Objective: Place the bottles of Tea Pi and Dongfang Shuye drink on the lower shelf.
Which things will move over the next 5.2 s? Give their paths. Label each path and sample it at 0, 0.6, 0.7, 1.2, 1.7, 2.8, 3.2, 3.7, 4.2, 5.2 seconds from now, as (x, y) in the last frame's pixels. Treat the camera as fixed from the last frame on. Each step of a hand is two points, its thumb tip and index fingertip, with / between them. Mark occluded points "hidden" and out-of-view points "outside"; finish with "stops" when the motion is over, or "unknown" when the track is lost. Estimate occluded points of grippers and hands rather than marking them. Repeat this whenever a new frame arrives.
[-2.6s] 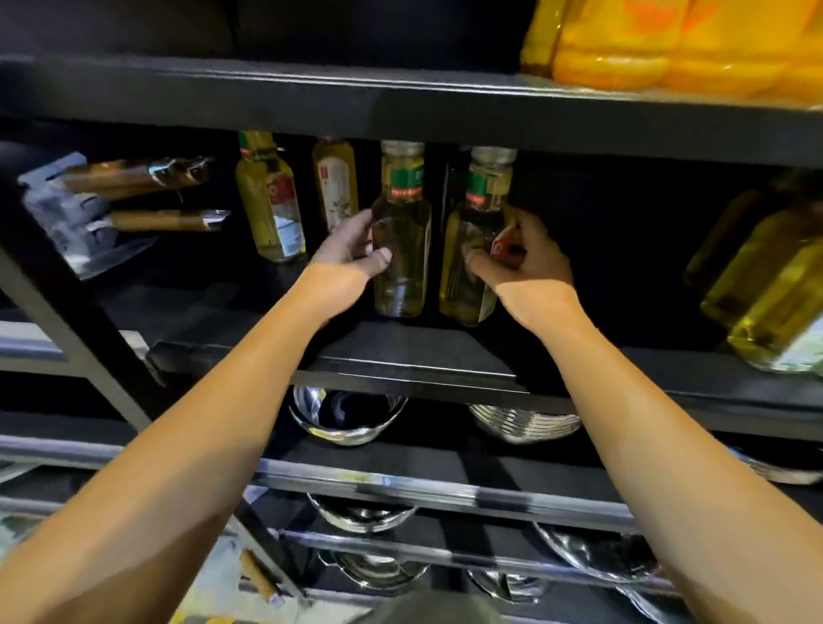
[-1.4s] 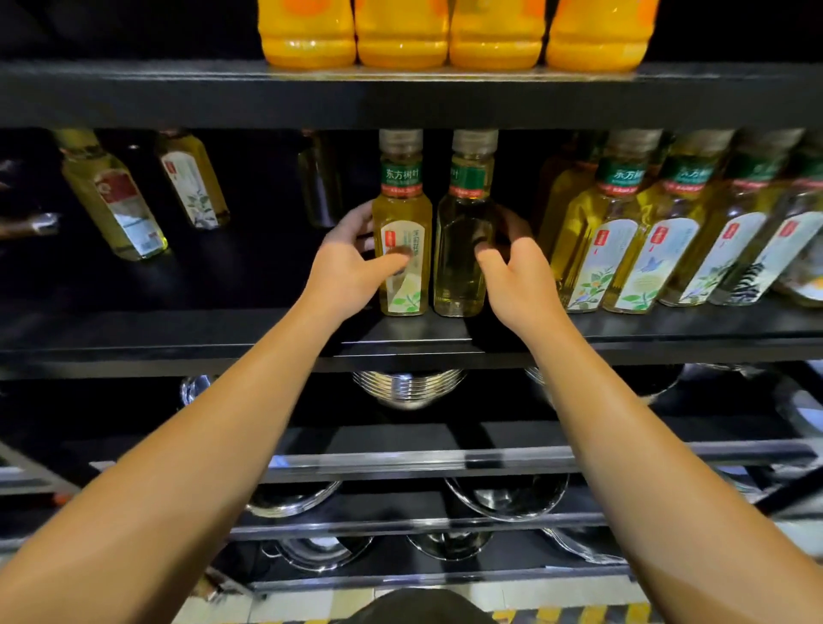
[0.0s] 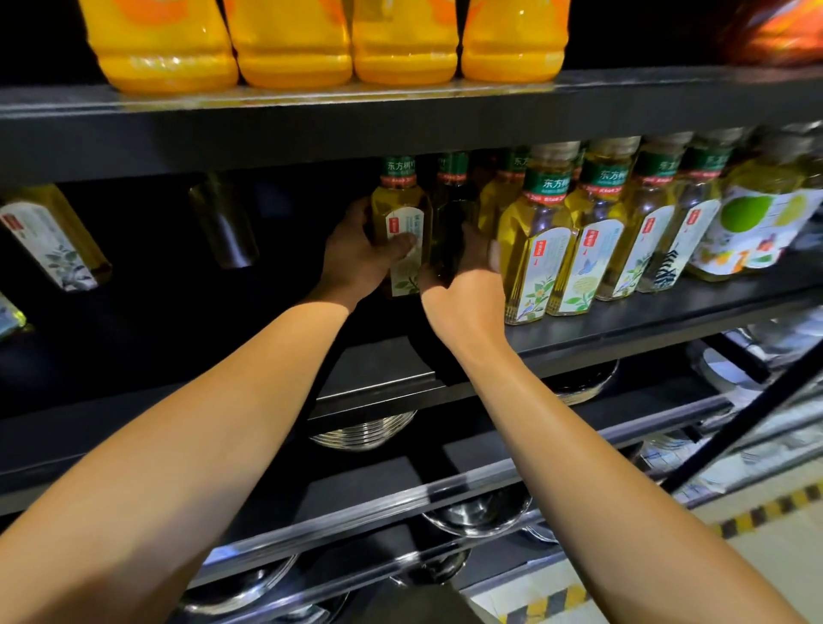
Dongfang Shuye tea bottle with red back label: (8, 315) (8, 315) (8, 315) outside outside (241, 279) (339, 274) (349, 264) (353, 269) (369, 263)
amber Dongfang Shuye tea bottle: (225, 221) (225, 221) (225, 221) (225, 221) (213, 202) (332, 268) (414, 265) (443, 259) (444, 258) (454, 256)
left hand: (411, 234)/(383, 200) (256, 278)/(226, 249) (175, 293)/(133, 267) outside (9, 279)/outside (254, 334)/(228, 305) (347, 324)/(320, 333) (407, 263)/(349, 280) (375, 267)/(340, 252) (385, 286)/(344, 247)
right hand: (426, 281)/(460, 223) (305, 282)/(326, 236) (259, 282)/(285, 235) (195, 243)/(253, 212) (182, 222)/(248, 209) (324, 314)/(348, 312) (398, 297)/(443, 281) (429, 285)/(475, 271) (425, 282)/(476, 270) (436, 277)/(485, 263)

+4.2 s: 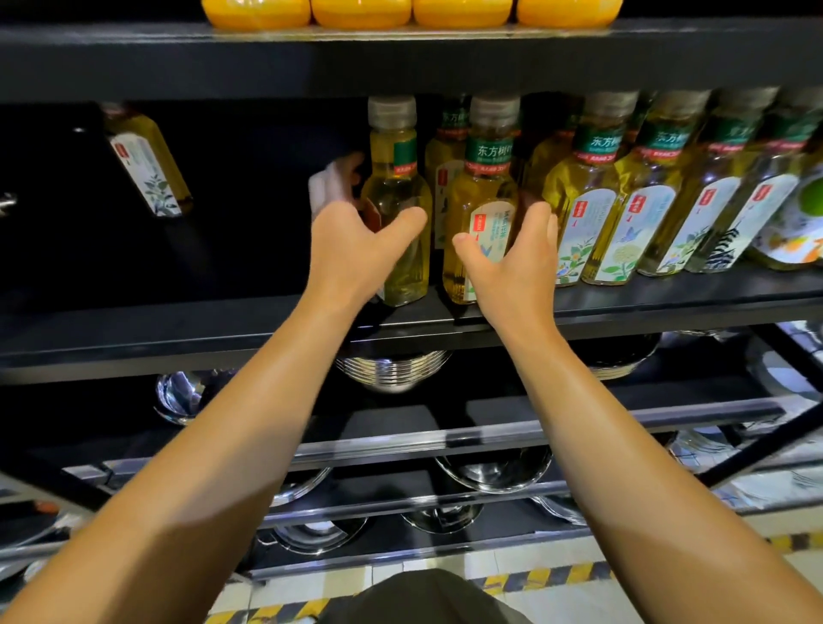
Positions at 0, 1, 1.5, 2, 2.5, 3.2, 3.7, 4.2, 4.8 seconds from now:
Dongfang Shuye tea bottle with red back label: (396, 212) (414, 211) (452, 210) (462, 208) (461, 207) (521, 201) stops
amber Dongfang Shuye tea bottle: (482, 210) (495, 210) (518, 210) (526, 205) (524, 206) (582, 211) stops
Dongfang Shuye tea bottle with leaf label: (148, 162) (148, 162) (148, 162) (148, 162) (148, 162) (148, 162) (148, 162) (143, 156) (219, 217)
left hand: (416, 211)/(386, 195) (425, 232)/(391, 193) (452, 227)/(420, 207) (464, 225)/(430, 216) (464, 223)/(430, 204) (350, 236)/(319, 199) (165, 217)/(130, 208) (174, 164)/(143, 155) (260, 253)/(230, 205)
right hand: (461, 231)/(512, 224) (472, 227)/(523, 220) (507, 223)/(549, 190) (526, 218)/(556, 200) (523, 221)/(550, 203) (389, 256)/(408, 203) (245, 266)/(267, 203) (228, 257)/(267, 196) (220, 204)/(237, 169)

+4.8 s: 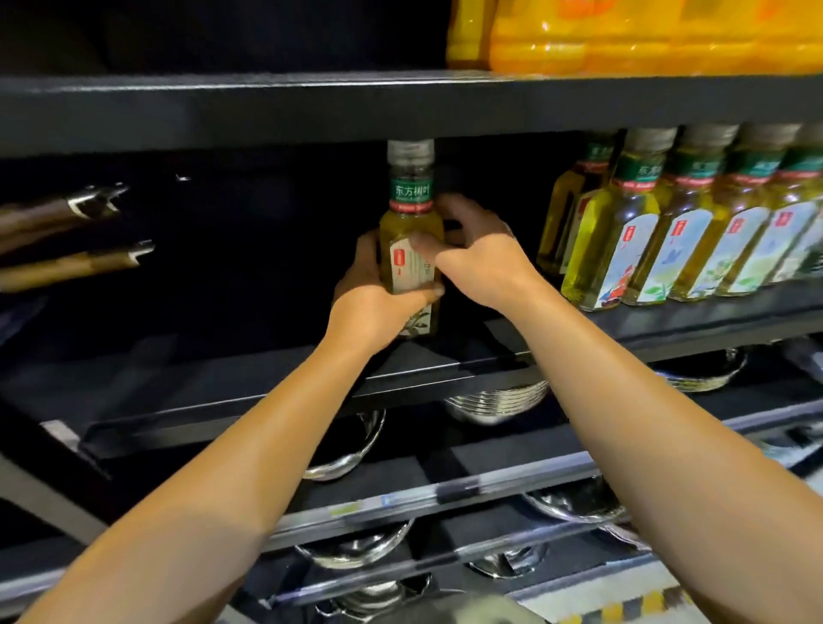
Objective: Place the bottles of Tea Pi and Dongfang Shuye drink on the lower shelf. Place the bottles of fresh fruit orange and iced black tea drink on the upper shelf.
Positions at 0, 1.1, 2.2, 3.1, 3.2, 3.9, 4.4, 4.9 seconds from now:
Dongfang Shuye tea bottle with leaf label: (411, 251) (657, 247) (618, 234) (609, 231) (612, 229) (628, 246) stops
orange juice bottle: (714, 36) (714, 36) (714, 36) (714, 36) (714, 36) (714, 36) (714, 36) outside
orange juice bottle: (787, 36) (787, 36) (787, 36) (787, 36) (787, 36) (787, 36) outside outside
left hand: (439, 284)/(396, 240) (596, 362)/(568, 306) (586, 384)/(568, 308) (586, 388)/(567, 311) (589, 383)/(564, 314) outside outside outside
right hand: (413, 238)/(420, 205) (636, 263)/(691, 204) (613, 296)/(638, 287) (614, 281)/(625, 287) (614, 284)/(626, 290) outside outside outside

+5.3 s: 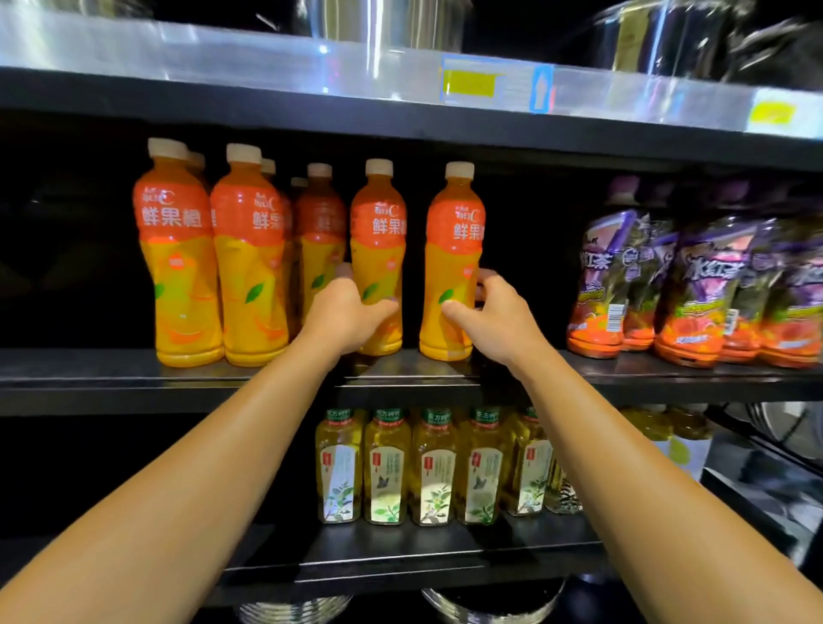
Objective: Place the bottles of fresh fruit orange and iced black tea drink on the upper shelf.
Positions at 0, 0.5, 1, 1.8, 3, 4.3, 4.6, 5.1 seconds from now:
orange juice bottle: (177, 257) (177, 257) (177, 257) (181, 254) (441, 257) (435, 247) stops
orange juice bottle: (251, 257) (251, 257) (251, 257) (252, 256) (496, 260) (488, 254) stops
orange juice bottle: (378, 257) (429, 257) (432, 255) (415, 241) stops
orange juice bottle: (453, 261) (477, 259) (476, 257) (477, 196) stops
orange juice bottle with barcode showing: hidden (197, 173) (197, 173) (197, 173) (197, 173) (197, 173) (202, 249) (201, 254)
left hand: (397, 295)/(359, 291) (449, 293)/(422, 271) (445, 291)/(422, 277) (204, 303)/(159, 265) (451, 306)/(415, 275) (214, 269)/(174, 247) (209, 274)/(173, 249) (213, 288)/(194, 272)
right hand: (441, 298)/(461, 271) (470, 290)/(491, 272) (468, 292)/(493, 277) (228, 284)/(275, 256) (487, 287)/(521, 263) (309, 272)/(356, 246) (302, 280)/(340, 267) (317, 287)/(366, 263)

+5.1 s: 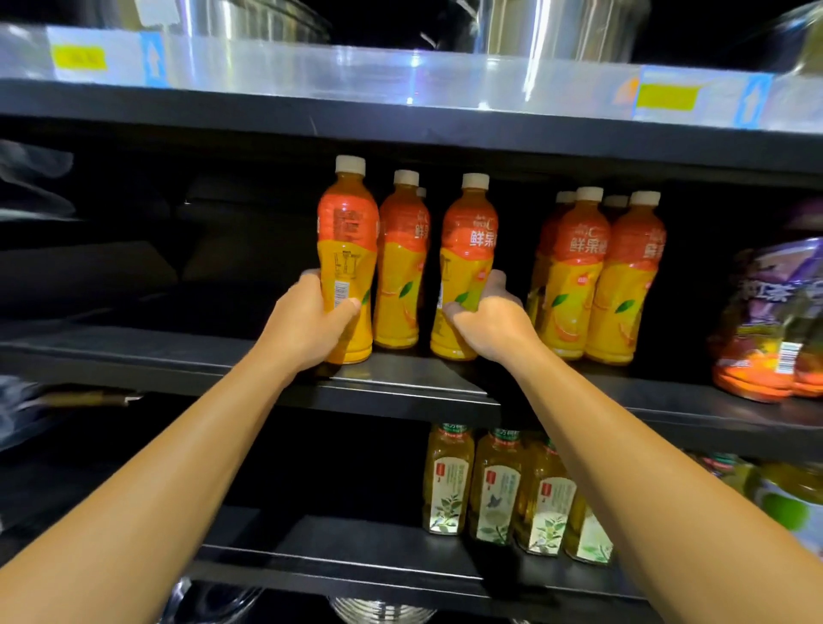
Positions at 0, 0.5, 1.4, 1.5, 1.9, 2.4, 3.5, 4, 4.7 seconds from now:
orange juice bottle with barcode showing: (347, 261) (517, 280) (613, 282) (610, 283) (587, 279) (577, 274) (591, 256) stops
orange juice bottle: (467, 266) (591, 286) (683, 289) (677, 288) (663, 285) (644, 281) (638, 279) stops
orange juice bottle: (401, 261) (401, 261) (401, 261) (401, 261) (401, 261) (401, 261) (401, 259) (349, 252) (360, 254)
left hand: (358, 294)/(338, 277) (529, 322)/(504, 308) (629, 324)/(586, 305) (627, 324)/(583, 305) (601, 318)/(565, 302) (585, 314)/(550, 297) (429, 286)/(379, 258) (365, 274)/(328, 253) (363, 275)/(348, 265)
right hand: (447, 299)/(492, 278) (558, 324)/(593, 310) (648, 326)/(686, 309) (644, 325)/(681, 306) (636, 325)/(674, 306) (617, 319)/(660, 295) (459, 271)/(472, 265) (404, 273)/(423, 271) (410, 275)/(418, 280)

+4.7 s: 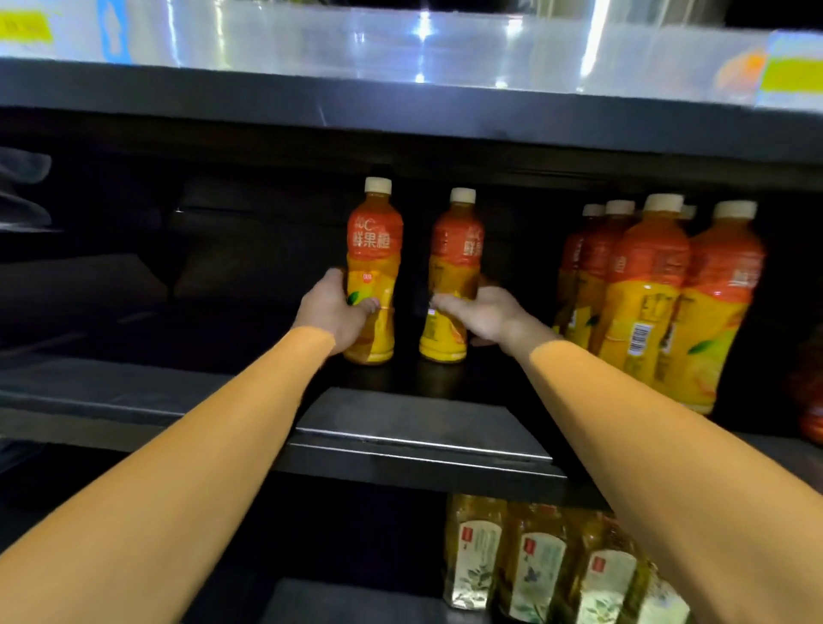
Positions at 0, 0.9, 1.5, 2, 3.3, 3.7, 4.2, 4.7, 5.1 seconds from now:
orange juice bottle: (373, 272) (575, 313) (691, 320) (669, 313) (714, 325) stops
orange juice bottle: (453, 275) (666, 319) (788, 328) (758, 322) (787, 331) stops
left hand: (377, 297)/(359, 285) (590, 349)/(543, 308) (721, 359)/(645, 311) (696, 353)/(626, 309) outside outside outside outside outside
right hand: (431, 297)/(439, 302) (633, 345)/(675, 333) (755, 355)/(793, 342) (729, 347)/(776, 328) outside outside outside outside outside

